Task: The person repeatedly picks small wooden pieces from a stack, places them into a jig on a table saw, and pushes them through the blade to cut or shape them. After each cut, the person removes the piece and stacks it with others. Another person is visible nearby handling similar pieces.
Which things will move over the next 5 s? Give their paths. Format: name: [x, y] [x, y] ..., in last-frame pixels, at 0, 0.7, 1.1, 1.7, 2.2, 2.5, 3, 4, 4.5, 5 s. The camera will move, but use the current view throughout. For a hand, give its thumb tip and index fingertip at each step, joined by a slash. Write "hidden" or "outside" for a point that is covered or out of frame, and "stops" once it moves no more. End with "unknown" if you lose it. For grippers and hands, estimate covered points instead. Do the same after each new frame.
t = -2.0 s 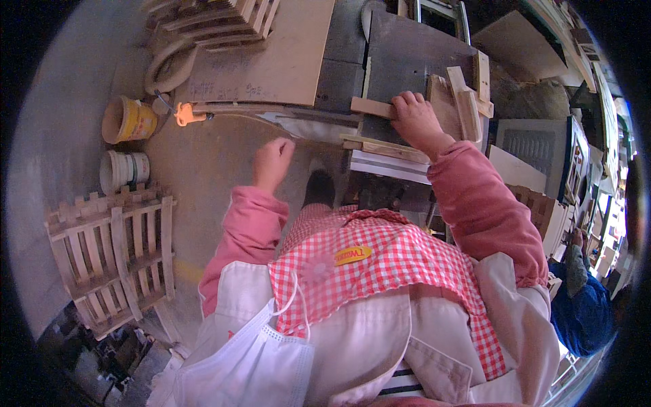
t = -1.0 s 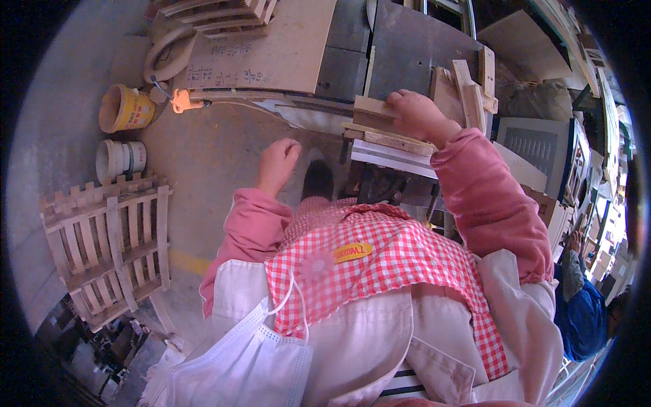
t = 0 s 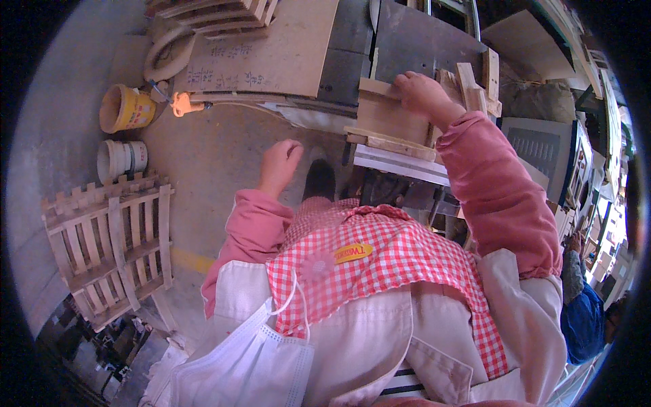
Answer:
wooden push block with handle: [472, 92] [472, 92] [472, 92] [472, 92] [472, 92] [472, 92] [474, 99] [413, 91] [415, 90] [388, 80]
left hand: [300, 148]/[298, 146] [323, 108]/[324, 110] [362, 59]/[359, 63] [354, 77]/[352, 83] [350, 89]/[347, 94] [343, 66]/[341, 69] [356, 54]/[353, 54] [365, 63]/[357, 58] stops
right hand: [405, 98]/[400, 86] [406, 69]/[403, 61] [419, 76]/[406, 71] [485, 120]/[484, 106] [489, 123]/[492, 109] [479, 113]/[488, 98] [470, 99]/[484, 82] [406, 78]/[413, 75] [412, 76]/[417, 74] [387, 66]/[395, 64]

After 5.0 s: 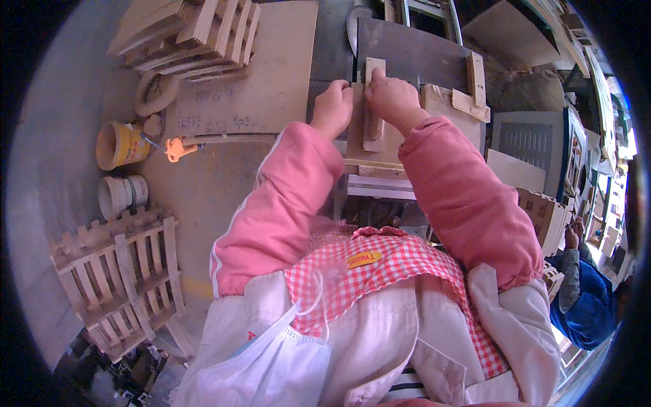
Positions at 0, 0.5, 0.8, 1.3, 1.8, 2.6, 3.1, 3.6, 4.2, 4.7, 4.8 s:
bunch of thin wooden slats: [388, 128] [389, 128] [388, 129] [386, 128] [387, 129] [383, 133] [386, 118] [385, 102] [387, 81] [388, 63] [387, 61]
wooden push block with handle: [373, 106] [374, 114] [374, 113] [374, 114] [374, 114] [372, 111] [374, 95] [375, 77] [375, 57] [375, 39] [374, 36]
sliding saw table with jig and clamped fence: [419, 81] [419, 81] [419, 81] [419, 81] [419, 81] [417, 86] [419, 71] [419, 55] [418, 37] [415, 20] [415, 17]
left hand: [349, 88]/[344, 84] [344, 85]/[344, 90] [345, 88]/[343, 89] [342, 111]/[342, 110] [339, 127]/[327, 115] [389, 196]/[402, 178] [390, 181]/[402, 162] [392, 166]/[403, 144] [395, 145]/[407, 119] [397, 123]/[410, 98] [398, 120]/[411, 94]
right hand: [371, 89]/[379, 85] [370, 90]/[376, 93] [371, 88]/[375, 92] [368, 92]/[371, 90] [370, 88]/[373, 90] [370, 102]/[381, 88] [368, 85]/[381, 74] [368, 70]/[381, 59] [368, 52]/[381, 41] [369, 36]/[383, 26] [369, 34]/[383, 24]

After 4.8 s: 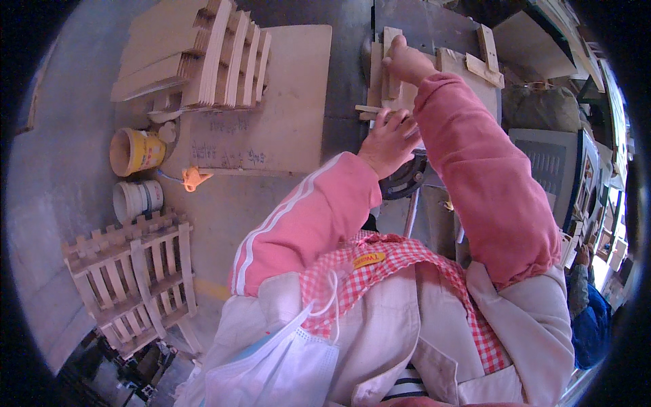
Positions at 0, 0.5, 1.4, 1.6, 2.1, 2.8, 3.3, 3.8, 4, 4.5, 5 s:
bunch of thin wooden slats: [403, 90] [404, 77] [399, 137] [393, 147] [389, 174] [389, 171] [388, 176] [389, 182] stops
wooden push block with handle: [391, 70] [392, 58] [389, 115] [410, 131] [473, 183] [471, 176] stops
sliding saw table with jig and clamped fence: [434, 51] [435, 39] [435, 90] [441, 108] [435, 146] stops
left hand: [411, 155]/[426, 131] [413, 139]/[426, 115] [402, 202]/[416, 178] [395, 226]/[411, 204] [359, 148]/[349, 142] [362, 149]/[356, 141] [371, 165]/[370, 158] [366, 175]/[353, 175] [363, 180]/[350, 174] [359, 196]/[348, 191] [355, 183]/[348, 167]
right hand: [385, 59]/[400, 47] [386, 46]/[400, 36] [381, 102]/[394, 89] [403, 117]/[414, 101] [460, 158]/[459, 142] [400, 134]/[396, 127] [398, 151]/[395, 142] [396, 163]/[393, 152] [396, 173]/[393, 161] [393, 188]/[390, 172] [394, 194]/[390, 173]

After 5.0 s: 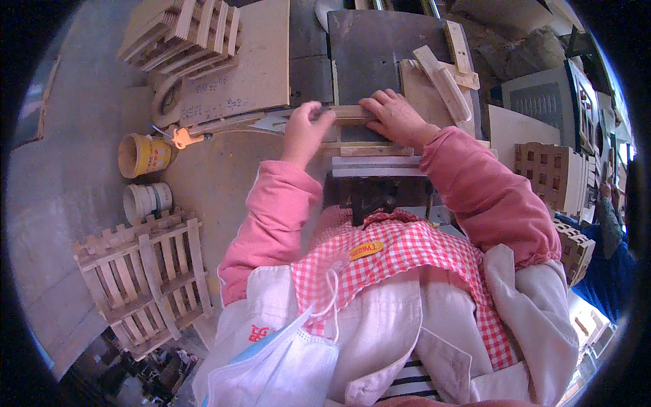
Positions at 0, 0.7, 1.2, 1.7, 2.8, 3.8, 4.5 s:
bunch of thin wooden slats: [360, 114] [349, 113] [183, 66] [157, 41] stops
left hand: [326, 111]/[320, 104] [323, 122]/[318, 106] [155, 89]/[159, 80] [137, 53]/[140, 58] [155, 62]/[165, 64] [124, 18]/outside [115, 42]/[150, 18]
right hand: [372, 124]/[363, 103] [376, 124]/[372, 102] [226, 43]/[242, 31] [184, 15]/[209, 12] [179, 41]/[193, 36] outside outside

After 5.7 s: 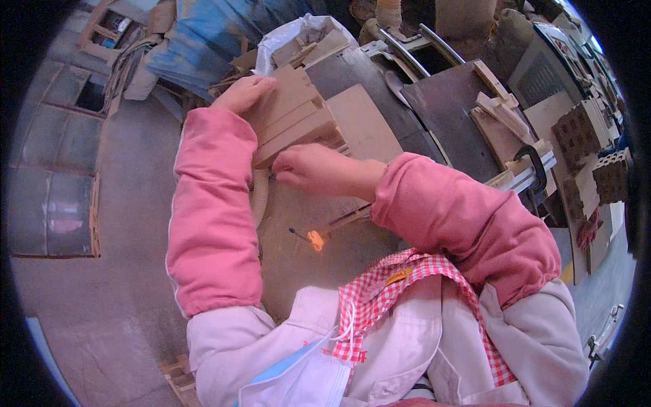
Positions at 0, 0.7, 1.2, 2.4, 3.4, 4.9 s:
bunch of thin wooden slats: hidden hidden hidden [602, 201] [588, 210] [502, 177]
left hand: [272, 81]/[272, 82] [400, 208]/[395, 195] [484, 198]/[478, 181] [471, 195]/[462, 182] [473, 193]/[464, 181] [448, 180]/[462, 183]
right hand: [284, 182]/[283, 177] [448, 245]/[439, 238] [516, 222]/[508, 219] [566, 208]/[561, 202] [594, 201]/[587, 202] [496, 178]/[492, 169]

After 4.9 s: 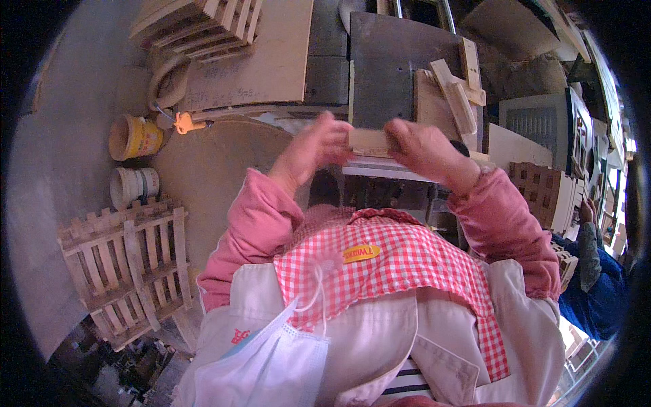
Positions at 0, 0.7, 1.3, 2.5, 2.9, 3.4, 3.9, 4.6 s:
bunch of thin wooden slats: [382, 143] [367, 108] [367, 116] [373, 119] [373, 114] [375, 108] [376, 105] [380, 102]
left hand: [328, 116]/[351, 130] [295, 138]/[309, 140] [297, 142]/[310, 143] [298, 143]/[309, 146] [298, 141]/[310, 143] [304, 136]/[315, 140] [326, 99]/[330, 104] [341, 81]/[341, 81]
right hand: [396, 151]/[397, 138] [379, 117]/[379, 106] [380, 128]/[381, 114] [385, 106]/[378, 98] [385, 96]/[378, 87] [382, 87]/[378, 81] [383, 76]/[377, 72] [436, 68]/[434, 52]

